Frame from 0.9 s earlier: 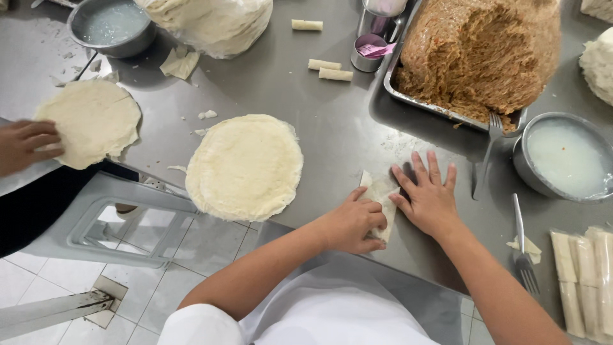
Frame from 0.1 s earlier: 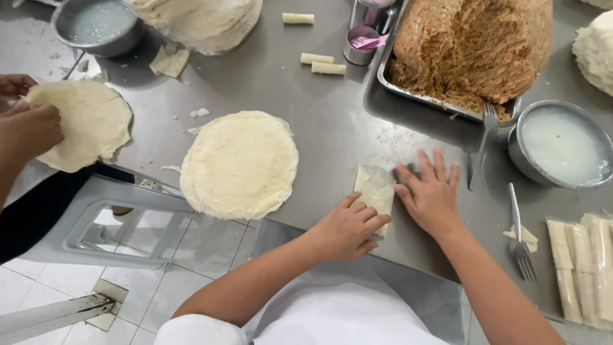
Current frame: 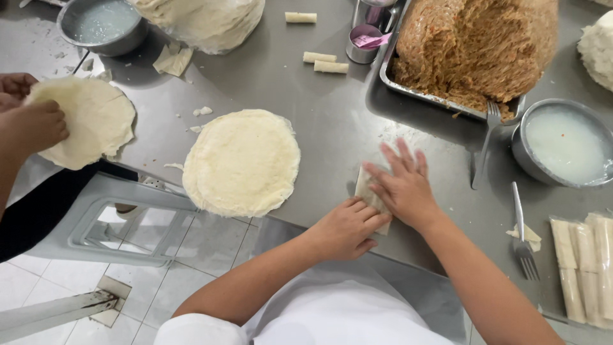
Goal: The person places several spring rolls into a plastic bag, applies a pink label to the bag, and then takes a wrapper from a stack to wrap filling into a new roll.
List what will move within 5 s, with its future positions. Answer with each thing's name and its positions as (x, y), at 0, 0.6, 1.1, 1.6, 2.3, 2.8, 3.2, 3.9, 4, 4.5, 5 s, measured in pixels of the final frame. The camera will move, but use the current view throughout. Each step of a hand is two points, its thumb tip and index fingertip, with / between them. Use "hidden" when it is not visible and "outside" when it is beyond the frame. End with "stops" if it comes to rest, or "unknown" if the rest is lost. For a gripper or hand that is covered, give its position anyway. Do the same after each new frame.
spring roll: (371, 198) (374, 202) (376, 197) (383, 188) (391, 173) (395, 195) (369, 155) (329, 92) stops
thin round wrapper: hidden hidden hidden hidden hidden hidden hidden (242, 156) (241, 156) (284, 177) (265, 179)
left hand: (375, 248)/(390, 220) (367, 214)/(363, 209) (370, 204)/(365, 202) (368, 200)/(362, 197) (382, 191)/(387, 168) (387, 231)/(389, 193) (384, 213)/(378, 178) (269, 203)/(267, 204) (273, 200)/(271, 201) (290, 183)/(288, 181) (265, 176)/(247, 151)
right hand: (373, 191)/(370, 175) (382, 221)/(386, 220) (381, 210)/(385, 209) (376, 206)/(382, 201) (417, 184)/(417, 187) (415, 193)/(415, 183) (386, 213)/(384, 184) (345, 137)/(346, 111) (333, 167)/(329, 161) (326, 190)/(331, 193) (284, 176)/(284, 172)

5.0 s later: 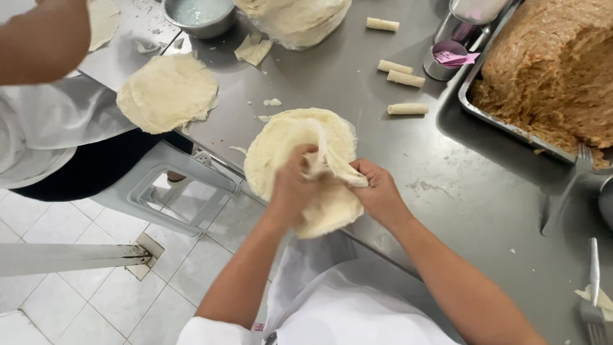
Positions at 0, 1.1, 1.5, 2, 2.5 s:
thin round wrapper: (326, 182) (364, 210) (421, 211) stops
metal fork: (571, 183) (571, 183) (571, 183) (601, 145) (570, 128)
left hand: (327, 180)/(314, 152) (363, 208)/(361, 202) (371, 175)/(374, 170) (423, 233)/(423, 210) (425, 232)/(424, 210)
right hand: (344, 183)/(344, 180) (382, 215)/(384, 184) (508, 197)/(525, 181) (610, 176)/(605, 166) (579, 144)/(574, 142)

